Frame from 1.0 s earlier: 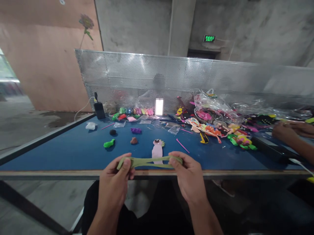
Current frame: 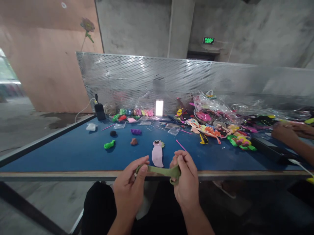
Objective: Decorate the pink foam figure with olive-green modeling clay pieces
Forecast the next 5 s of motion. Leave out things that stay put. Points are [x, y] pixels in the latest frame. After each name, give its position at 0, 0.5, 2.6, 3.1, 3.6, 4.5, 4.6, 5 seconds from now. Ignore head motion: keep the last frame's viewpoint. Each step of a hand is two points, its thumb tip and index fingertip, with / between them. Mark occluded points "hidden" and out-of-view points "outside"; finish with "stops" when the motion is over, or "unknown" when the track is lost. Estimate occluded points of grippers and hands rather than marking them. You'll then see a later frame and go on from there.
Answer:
olive-green clay lump: [159, 172] hidden [104, 220] [119, 201] [125, 161] hidden hidden hidden
left hand: [146, 166]/[148, 159] [161, 186]/[148, 157] unknown
right hand: [179, 152]/[175, 155] [167, 156]/[159, 171] [91, 211]/[108, 185] [95, 184]/[125, 143] [141, 137]/[144, 117] [140, 127]/[135, 123] [136, 132]/[133, 123] [133, 144]/[139, 127]

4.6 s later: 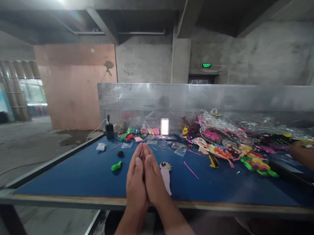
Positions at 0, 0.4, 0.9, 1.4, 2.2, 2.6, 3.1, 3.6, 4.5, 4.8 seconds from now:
olive-green clay lump: hidden hidden hidden [140, 167] [173, 154] hidden hidden hidden [156, 189] [153, 200]
left hand: [140, 156]/[142, 147] [133, 156]/[138, 170] unknown
right hand: [146, 156]/[142, 145] [143, 168]/[148, 150] [149, 164]/[142, 170] [152, 150]/[131, 157] [162, 148]/[160, 154] [162, 150]/[142, 155] [160, 160]/[154, 171] [155, 176]/[150, 162] [157, 188]/[151, 182] [159, 188]/[156, 192]

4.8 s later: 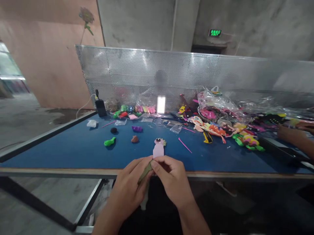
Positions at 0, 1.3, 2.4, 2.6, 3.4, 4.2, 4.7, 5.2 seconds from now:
olive-green clay lump: [145, 172] [133, 161] hidden hidden hidden [140, 142] stops
left hand: [150, 171]/[157, 158] [146, 155]/[147, 150] [143, 146]/[149, 145] [141, 150]/[148, 145] [147, 142]/[155, 133] [161, 124]/[163, 125] [161, 124]/[164, 125] [159, 121]/[159, 125]
right hand: [152, 162]/[149, 165] [170, 148]/[172, 143] [166, 115]/[166, 116] [168, 117]/[166, 117] [181, 114]/[175, 113] [172, 116]/[166, 115] [173, 118]/[167, 117] [165, 123]/[165, 118]

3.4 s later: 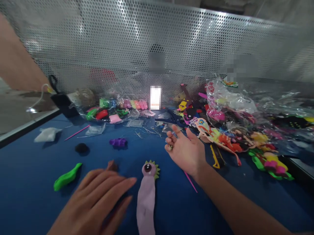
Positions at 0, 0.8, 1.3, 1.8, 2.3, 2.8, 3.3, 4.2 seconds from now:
small olive-green clay bit: hidden hidden [152, 157] [148, 152] [155, 155] [162, 150] [156, 148] [153, 157]
left hand: [126, 198]/[140, 182] [152, 152]/[156, 151] [152, 153]/[157, 154] [148, 147]/[150, 152] [154, 156]/[153, 166] [150, 150]/[157, 155] [149, 151]/[154, 149] [153, 159]/[158, 156]
right hand: [185, 129]/[175, 127] [172, 140]/[161, 134] [173, 144]/[163, 136] [158, 155]/[158, 146] [155, 157]/[150, 153] [162, 151]/[159, 148] [158, 150]/[159, 147] [152, 157]/[156, 164]

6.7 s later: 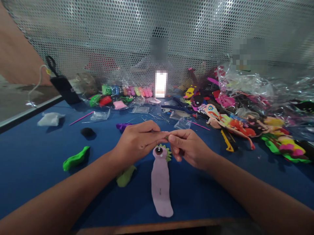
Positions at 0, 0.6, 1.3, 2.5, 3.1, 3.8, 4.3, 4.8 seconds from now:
left hand: [166, 139]/[169, 137] [166, 138]/[171, 134] [166, 137]/[170, 133] [164, 136]/[169, 132] [165, 137]/[170, 133] [165, 136]/[170, 132] stops
right hand: [167, 137]/[165, 143] [170, 131]/[177, 150] [170, 132]/[174, 148] [168, 134]/[165, 139] [169, 132]/[173, 145] [170, 130]/[177, 147] [168, 134]/[166, 140] [172, 128]/[179, 146]

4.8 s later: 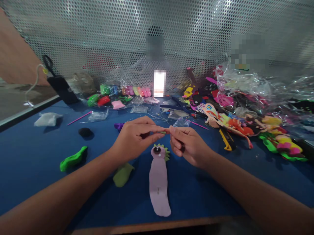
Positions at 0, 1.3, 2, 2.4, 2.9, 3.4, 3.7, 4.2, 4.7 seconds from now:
small olive-green clay bit: [163, 133] [161, 124] [160, 123] [160, 123] [158, 122] [159, 122] [144, 111] hidden hidden
pink foam figure: [158, 180] [158, 180] [158, 180] [158, 180] [158, 180] [158, 180] [158, 180] [158, 180] [173, 180]
left hand: [162, 134]/[167, 129] [163, 128]/[160, 133] [163, 126]/[157, 137] [164, 126]/[157, 138] [161, 123]/[159, 132] [160, 121]/[159, 127] [148, 111]/[147, 114] [138, 105]/[138, 108] [135, 103]/[134, 108]
right hand: [169, 127]/[177, 145] [163, 149]/[161, 120] [161, 160]/[162, 118] [163, 152]/[159, 119] [165, 151]/[159, 120] [167, 138]/[163, 123] [166, 135]/[162, 131] [164, 171]/[149, 164] [162, 171]/[172, 171]

